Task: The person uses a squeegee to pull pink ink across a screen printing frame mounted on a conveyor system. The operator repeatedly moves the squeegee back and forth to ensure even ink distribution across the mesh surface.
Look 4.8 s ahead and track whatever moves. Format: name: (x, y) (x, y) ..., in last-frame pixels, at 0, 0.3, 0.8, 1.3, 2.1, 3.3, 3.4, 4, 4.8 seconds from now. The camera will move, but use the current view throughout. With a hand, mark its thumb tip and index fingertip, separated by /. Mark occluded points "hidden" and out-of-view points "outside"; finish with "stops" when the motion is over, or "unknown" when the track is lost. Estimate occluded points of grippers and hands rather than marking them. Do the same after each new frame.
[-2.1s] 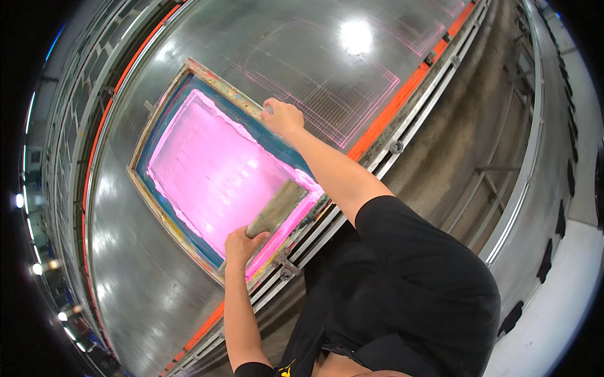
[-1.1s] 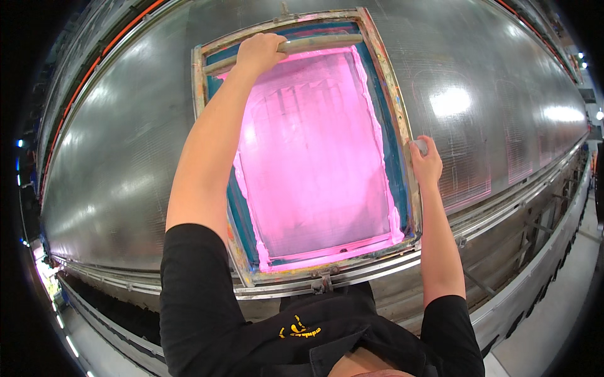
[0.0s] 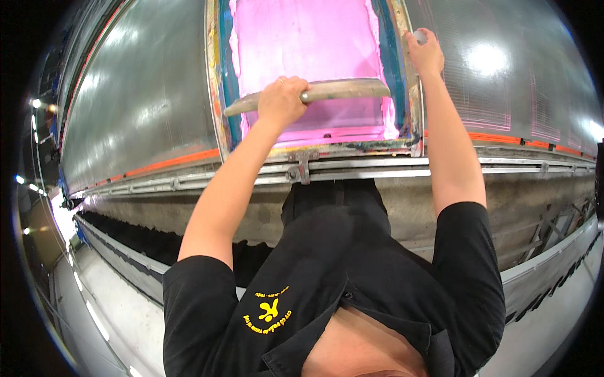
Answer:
wooden squeegee: (306, 93) (313, 151) (313, 146) (323, 138) (320, 139) (312, 143) (313, 143) (316, 146) (304, 106)
screen printing frame with pink mesh: (310, 52) (308, 64) (295, 46) (295, 46) (295, 46) (312, 41) stops
left hand: (304, 97)/(306, 91) (309, 157)/(314, 147) (312, 151)/(315, 140) (320, 145)/(327, 133) (316, 149)/(325, 135) (316, 152)/(320, 139) (317, 152)/(321, 139) (319, 154)/(317, 144) (312, 111)/(305, 95)
right hand: (407, 33)/(422, 30) (405, 30)/(420, 28) (460, 84)/(459, 87) (315, 167)/(318, 169) (315, 179)/(318, 175) (420, 25)/(417, 27) (420, 25)/(417, 26) (425, 34)/(428, 34) (412, 34)/(423, 34)

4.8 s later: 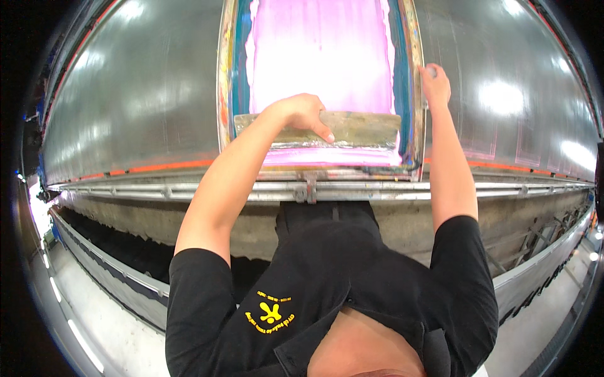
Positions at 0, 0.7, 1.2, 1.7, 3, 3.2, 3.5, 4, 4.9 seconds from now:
wooden squeegee: (318, 128) outside (320, 23) (323, 153) (333, 157) (331, 161) (327, 162) (323, 165) (321, 169)
screen printing frame with pink mesh: (321, 64) (323, 48) (323, 72) (323, 82) (310, 64) stops
left hand: (327, 135)/(318, 117) outside (325, 28)/(316, 23) (316, 155)/(321, 149) (322, 166)/(331, 161) (320, 167)/(327, 162) (316, 169)/(324, 165) (313, 171)/(321, 167) (312, 177)/(323, 162)
right hand: (420, 66)/(429, 66) (422, 74)/(430, 78) (420, 69)/(428, 71) (415, 64)/(425, 62) (324, 187)/(322, 189) (322, 190)/(321, 189) (322, 194)/(320, 192) (321, 199)/(320, 197) (450, 118)/(453, 115)

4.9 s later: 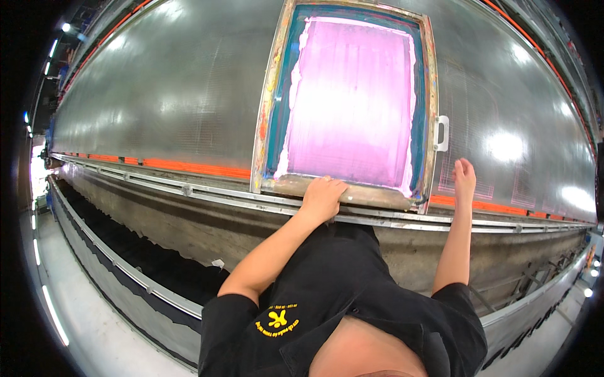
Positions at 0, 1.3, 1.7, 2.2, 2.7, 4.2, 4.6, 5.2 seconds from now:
wooden squeegee: (343, 192) (341, 193) (341, 194) (341, 193) (343, 165) (356, 102) (345, 189) (347, 190)
screen printing frame with pink mesh: (351, 102) (353, 95) (356, 96) (351, 105) (353, 102) (359, 113) (354, 123) (355, 106)
left hand: (334, 198)/(345, 186) (333, 199)/(342, 188) (332, 201)/(342, 191) (337, 197)/(341, 188) (348, 178)/(339, 161) (357, 104)/(355, 100) (340, 192)/(348, 183) (337, 196)/(347, 184)
right hand: (457, 160)/(460, 158) (443, 109)/(439, 113) (442, 116)/(439, 120) (432, 111)/(438, 115) (430, 114)/(440, 116) (432, 116)/(443, 121) (429, 112)/(439, 115) (393, 224)/(387, 224)

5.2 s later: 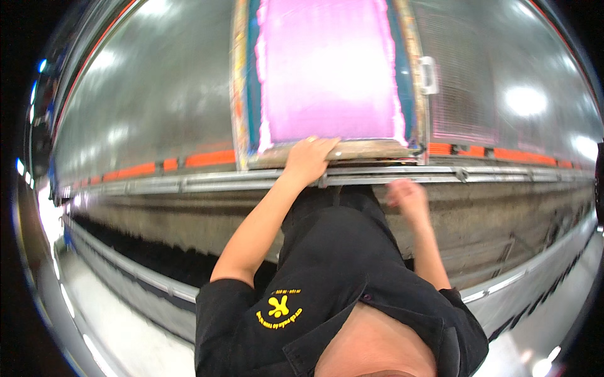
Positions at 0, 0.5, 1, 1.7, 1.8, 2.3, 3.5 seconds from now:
wooden squeegee: (334, 151) (336, 145) (334, 142) (330, 150) (325, 152) (331, 153) (330, 126)
screen printing frame with pink mesh: (327, 64) (327, 64) (327, 64) (323, 62) (325, 63) (332, 59) (327, 78)
left hand: (325, 159)/(333, 144) (319, 153)/(322, 142) (316, 151)/(315, 143) (313, 162)/(322, 147) (321, 155)/(329, 141) (318, 161)/(323, 149) (336, 137)/(319, 123)
right hand: (394, 181)/(390, 182) (321, 174)/(321, 178) (319, 179)/(319, 177) (423, 61)/(428, 57) (435, 58)/(443, 55) (429, 45)/(431, 46) (419, 54)/(427, 53)

